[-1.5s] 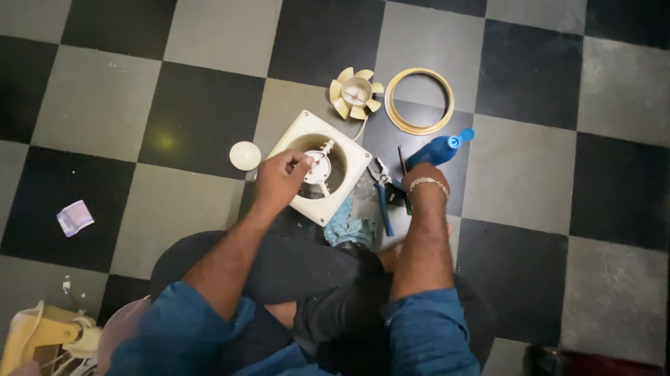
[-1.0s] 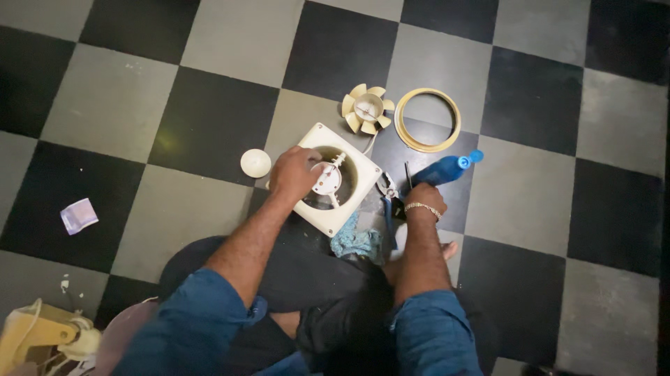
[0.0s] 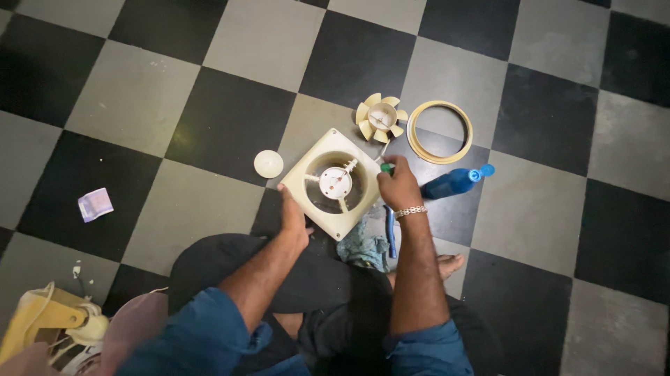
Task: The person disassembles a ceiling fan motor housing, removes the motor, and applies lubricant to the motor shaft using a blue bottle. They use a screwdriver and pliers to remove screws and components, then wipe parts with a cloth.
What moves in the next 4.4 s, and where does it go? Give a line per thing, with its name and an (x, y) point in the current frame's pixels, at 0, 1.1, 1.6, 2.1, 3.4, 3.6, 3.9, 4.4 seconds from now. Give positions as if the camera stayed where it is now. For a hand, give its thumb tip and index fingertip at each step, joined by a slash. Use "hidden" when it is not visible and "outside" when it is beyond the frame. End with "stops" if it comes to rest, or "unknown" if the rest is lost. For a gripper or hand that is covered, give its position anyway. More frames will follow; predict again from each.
cream square fan housing with motor: (333, 184) (360, 186) (358, 185) (357, 183) (429, 235) (429, 236) (422, 234) (407, 231)
green-handled screwdriver: (386, 167) (414, 194) (410, 191) (407, 190) (495, 279) (488, 276) (481, 266) (459, 244)
left hand: (281, 187)/(295, 192) (347, 190)/(338, 173) (342, 187)/(331, 172) (342, 189)/(330, 171) (401, 254)/(392, 200) (402, 254)/(396, 203) (396, 256)/(392, 208) (385, 248)/(378, 229)
right hand: (383, 169)/(388, 158) (424, 192)/(429, 187) (421, 188)/(424, 185) (416, 184)/(425, 189) (507, 286)/(508, 301) (500, 283)/(503, 296) (487, 271)/(497, 288) (456, 268)/(464, 260)

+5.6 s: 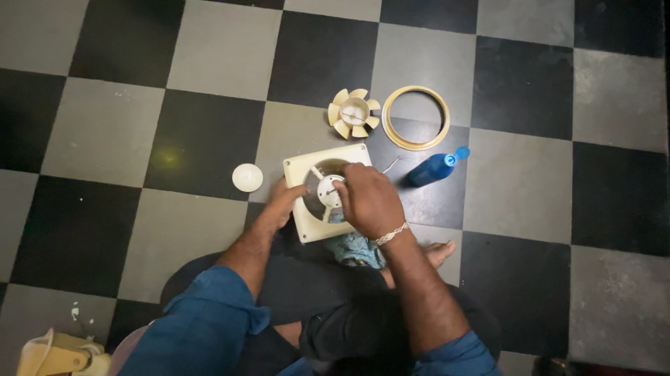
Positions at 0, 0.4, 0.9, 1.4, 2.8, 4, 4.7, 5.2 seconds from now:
left hand: (307, 189)/(310, 173) (314, 179)/(293, 165) (334, 195)/(331, 195) (323, 186)/(328, 177) (325, 181)/(329, 169) (326, 186)/(328, 174) (336, 180)/(337, 168) (335, 180)/(334, 176)
right hand: (335, 184)/(344, 174) (321, 180)/(333, 178) (321, 189)/(323, 179) (316, 183)/(326, 171) (316, 177)/(330, 167) (318, 174)/(316, 148) (330, 169)/(327, 142) (326, 162)/(329, 160)

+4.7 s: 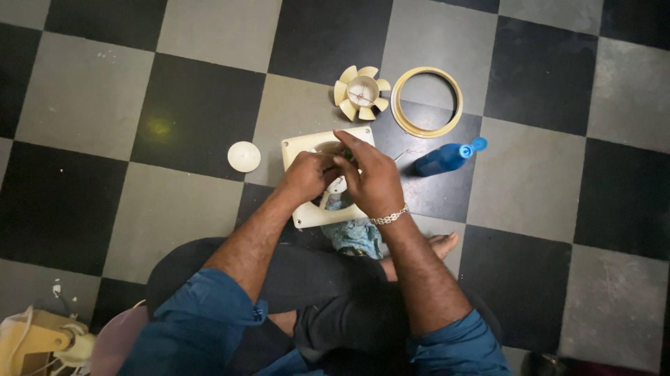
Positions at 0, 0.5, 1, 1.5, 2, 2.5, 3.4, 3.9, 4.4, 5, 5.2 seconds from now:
left hand: (343, 170)/(345, 157) (341, 169)/(340, 165) (341, 172)/(346, 169) (338, 172)/(341, 173) (331, 174)/(336, 168) (338, 179)/(344, 171) (339, 177)/(342, 168) (308, 172)/(281, 148) (315, 172)/(315, 163) (328, 178)/(320, 156) (308, 137)/(313, 138)
right hand: (339, 160)/(339, 131) (337, 153)/(339, 150) (337, 142)/(333, 161) (342, 141)/(334, 160) (323, 143)/(325, 152) (338, 140)/(334, 156) (327, 145)/(336, 154) (343, 170)/(347, 168) (347, 174)/(353, 179) (380, 220)/(381, 206) (386, 224)/(387, 209)

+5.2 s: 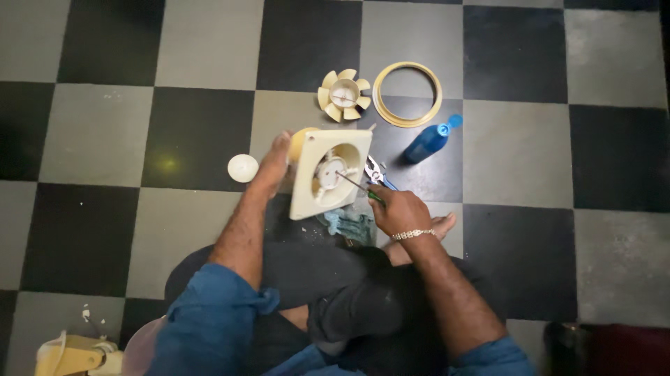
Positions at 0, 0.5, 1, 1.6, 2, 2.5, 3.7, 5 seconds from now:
green-handled screwdriver: (370, 193) (360, 200) (354, 189) (357, 192) (359, 192) (367, 196) (370, 178) (380, 183)
left hand: (286, 133)/(294, 136) (289, 149)/(300, 154) (293, 155)/(300, 163) (293, 155)/(301, 159) (294, 155)/(301, 157) (294, 154)/(301, 156) (291, 150)/(301, 154) (303, 150)/(312, 154)
right hand: (370, 202)/(369, 188) (361, 209)/(358, 194) (358, 201)/(347, 188) (368, 201)/(367, 191) (364, 198)/(375, 196) (366, 199)/(373, 193) (382, 179)/(395, 173) (398, 177)/(402, 183)

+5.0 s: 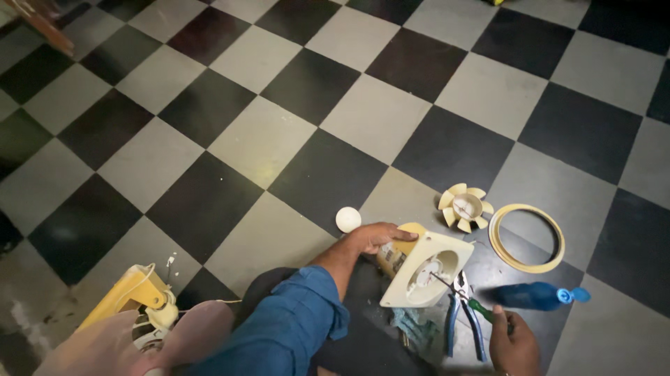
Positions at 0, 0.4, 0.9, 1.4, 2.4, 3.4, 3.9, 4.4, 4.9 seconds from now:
right hand: (497, 309)/(496, 317) (492, 295)/(492, 301) (488, 279)/(489, 285) (490, 280)/(492, 286) (477, 299)/(486, 291) (485, 302)/(497, 299) (499, 319)/(500, 323) (496, 318)/(505, 316) (492, 322)/(498, 310)

